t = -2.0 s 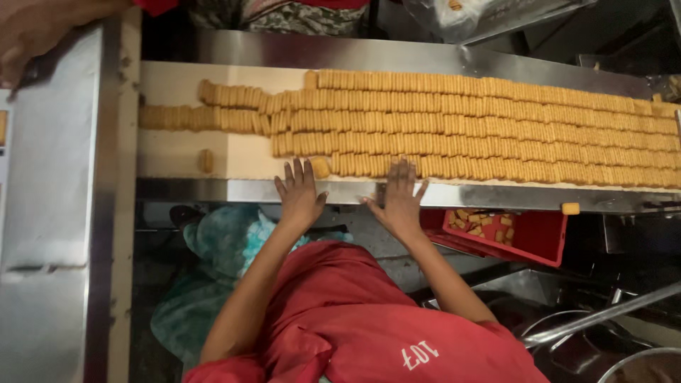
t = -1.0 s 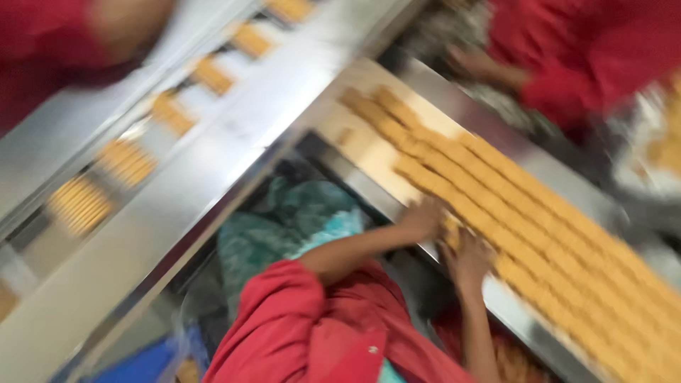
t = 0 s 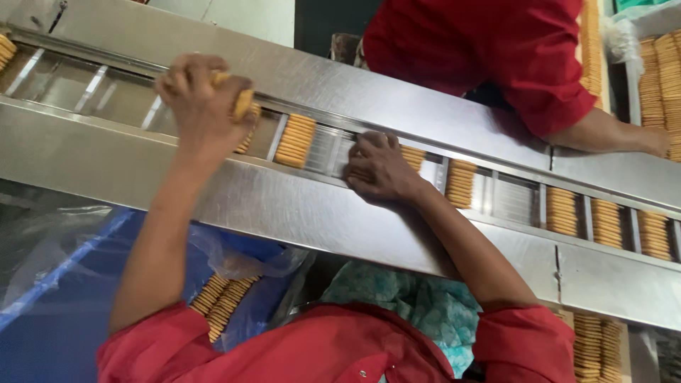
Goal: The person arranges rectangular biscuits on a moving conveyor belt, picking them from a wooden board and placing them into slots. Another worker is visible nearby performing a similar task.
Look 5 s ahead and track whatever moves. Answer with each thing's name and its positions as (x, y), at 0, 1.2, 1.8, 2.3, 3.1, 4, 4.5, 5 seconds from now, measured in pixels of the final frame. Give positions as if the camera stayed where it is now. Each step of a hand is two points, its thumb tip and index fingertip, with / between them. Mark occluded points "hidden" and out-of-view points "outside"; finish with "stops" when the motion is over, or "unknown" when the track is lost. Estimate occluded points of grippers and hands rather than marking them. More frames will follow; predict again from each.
stack of biscuits: hidden hidden (579, 380) (535, 329) (312, 126) (329, 146) hidden hidden
stack of biscuits: hidden hidden hidden (548, 360) (439, 169) (476, 179) hidden hidden
left hand: (249, 117)/(247, 97) (505, 290)/(513, 284) (551, 355)/(586, 360) (521, 334)/(541, 320) (336, 134)/(327, 111) (337, 160)/(338, 139) (495, 307)/(508, 304) outside
right hand: (354, 184)/(352, 178) (475, 319)/(500, 300) outside (520, 344)/(553, 337) (393, 193)/(396, 165) (481, 162)/(479, 155) (481, 334)/(513, 323) outside

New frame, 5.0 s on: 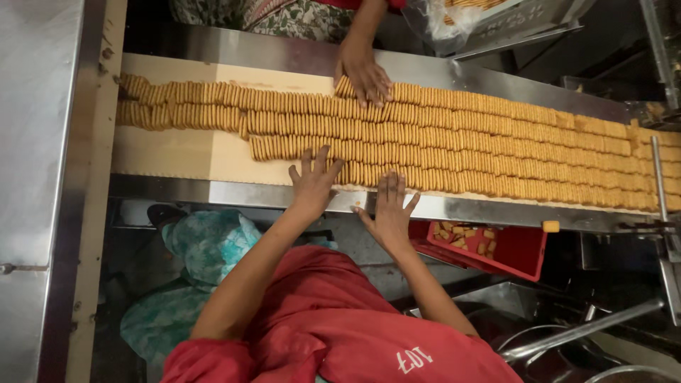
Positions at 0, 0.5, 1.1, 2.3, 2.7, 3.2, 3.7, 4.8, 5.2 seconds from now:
stack of biscuits: (360, 174) (341, 180) (329, 199) outside outside outside hidden hidden hidden
stack of biscuits: hidden (371, 181) (345, 203) outside outside hidden hidden hidden hidden
stack of biscuits: hidden hidden hidden hidden hidden hidden (246, 193) (88, 361) outside
left hand: (334, 194)/(341, 163) (335, 196)/(334, 168) (345, 204)/(328, 172) outside outside outside (225, 231)/(217, 197) (136, 332)/(98, 311) outside
right hand: (356, 209)/(385, 178) (352, 203)/(354, 171) (326, 212)/(324, 173) outside outside outside (283, 220)/(295, 178) (138, 333)/(104, 317) outside

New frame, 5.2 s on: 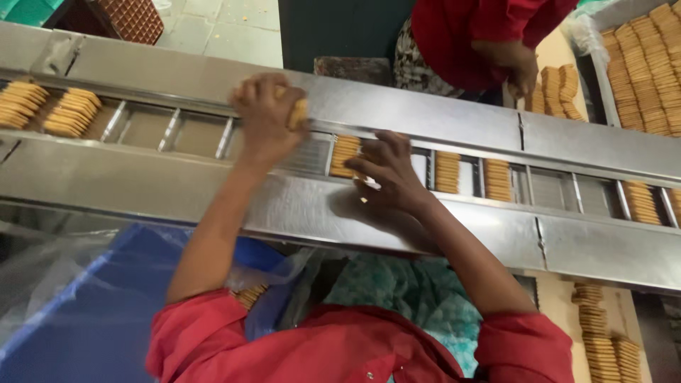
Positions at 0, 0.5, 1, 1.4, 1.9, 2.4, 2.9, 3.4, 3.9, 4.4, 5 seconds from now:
stack of biscuits: (285, 109) (317, 143) hidden hidden hidden hidden hidden hidden hidden hidden hidden
stack of biscuits: hidden hidden hidden outside outside outside outside (377, 203) (290, 159) hidden hidden
stack of biscuits: hidden hidden hidden hidden hidden outside (513, 374) (414, 215) (345, 169) hidden hidden
left hand: (305, 124)/(304, 101) (324, 167)/(328, 154) (451, 197)/(453, 192) outside outside outside outside (391, 220)/(396, 189) (295, 184)/(308, 166) (399, 173)/(405, 164) (549, 362)/(590, 361)
right hand: (358, 182)/(347, 164) (376, 129)/(376, 125) (504, 323)/(524, 309) outside outside outside outside (400, 233)/(407, 201) (330, 185)/(332, 178) (455, 252)/(450, 243) outside

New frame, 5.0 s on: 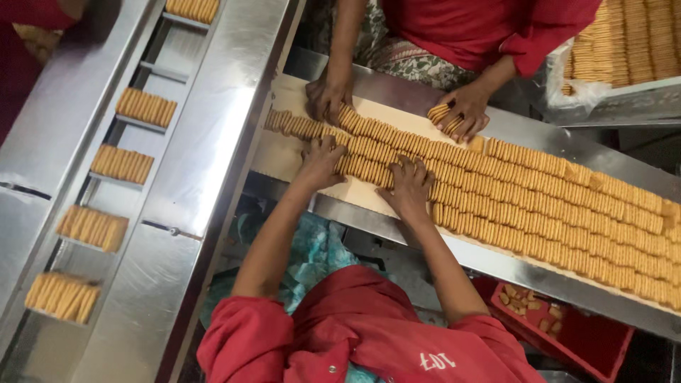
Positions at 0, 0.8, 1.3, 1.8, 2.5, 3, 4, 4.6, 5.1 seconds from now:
stack of biscuits: (365, 169) (305, 201) outside outside outside hidden hidden hidden hidden
stack of biscuits: hidden hidden hidden hidden hidden (422, 198) (428, 222) (353, 243) outside
stack of biscuits: hidden hidden hidden hidden hidden hidden hidden (373, 249) outside
left hand: (343, 184)/(347, 153) (321, 211)/(302, 185) outside outside (27, 382)/outside (388, 225)/(396, 193) (434, 234)/(433, 208) (370, 264)/(345, 228) outside
right hand: (381, 195)/(393, 169) (313, 216)/(306, 191) (90, 323)/(76, 312) (86, 309)/(81, 300) (242, 323)/(233, 325) (413, 238)/(449, 207) (432, 244)/(439, 212) (364, 267)/(359, 241) outside

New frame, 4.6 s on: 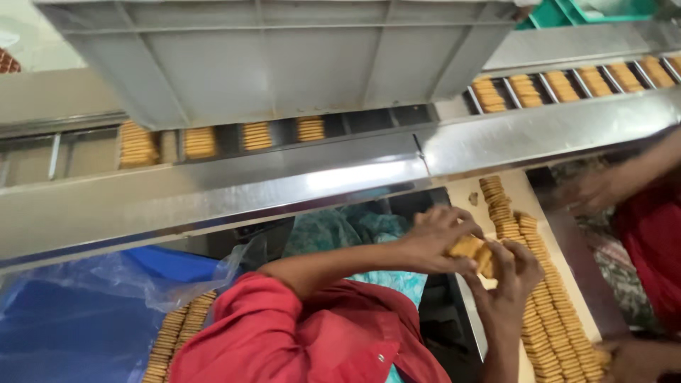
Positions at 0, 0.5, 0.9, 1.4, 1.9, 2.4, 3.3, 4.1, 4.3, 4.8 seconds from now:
stack of biscuits: (468, 250) (193, 234) (81, 233) (223, 250) (330, 263) (93, 248) (176, 167) hidden hidden hidden
stack of biscuits: (490, 262) (320, 225) (316, 206) (423, 249) (498, 309) (319, 203) (320, 141) hidden hidden hidden
stack of biscuits: hidden hidden hidden hidden hidden hidden hidden hidden (476, 261) (443, 248)
left hand: (470, 270)/(478, 235) (218, 245)/(190, 217) (128, 236)/(86, 221) unknown
right hand: (464, 268)/(491, 245) (308, 242)/(315, 218) (306, 219)/(307, 197) (395, 254)/(419, 235) (474, 307)/(501, 292) (308, 224)/(309, 191) (293, 171)/(292, 156) (403, 270)/(419, 257) (454, 289)/(490, 284) (445, 274)/(466, 256)

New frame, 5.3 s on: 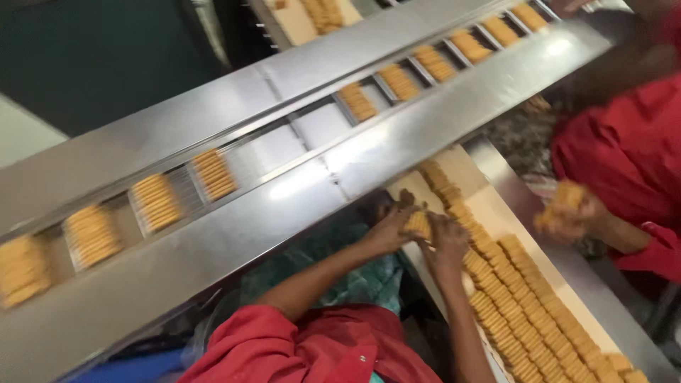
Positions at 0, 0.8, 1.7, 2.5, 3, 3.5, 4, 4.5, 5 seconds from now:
stack of biscuits: (418, 223) outside hidden hidden hidden hidden hidden hidden hidden
stack of biscuits: hidden hidden (502, 285) (506, 311) (464, 300) (337, 131) (339, 106) hidden hidden
stack of biscuits: hidden hidden hidden hidden hidden (372, 145) (369, 95) (430, 80) hidden
left hand: (425, 234)/(419, 201) outside (226, 196)/(218, 166) (458, 299)/(480, 286) (450, 312)/(458, 288) (357, 150)/(356, 120) (349, 130)/(354, 111) (396, 126)/(399, 111) (448, 248)/(470, 228)
right hand: (413, 230)/(429, 207) (163, 234)/(149, 223) (372, 276)/(371, 262) (497, 339)/(527, 330) (448, 309)/(476, 296) (359, 162)/(378, 127) (352, 94)/(375, 82) (426, 75)/(436, 66) (502, 283)/(522, 276)

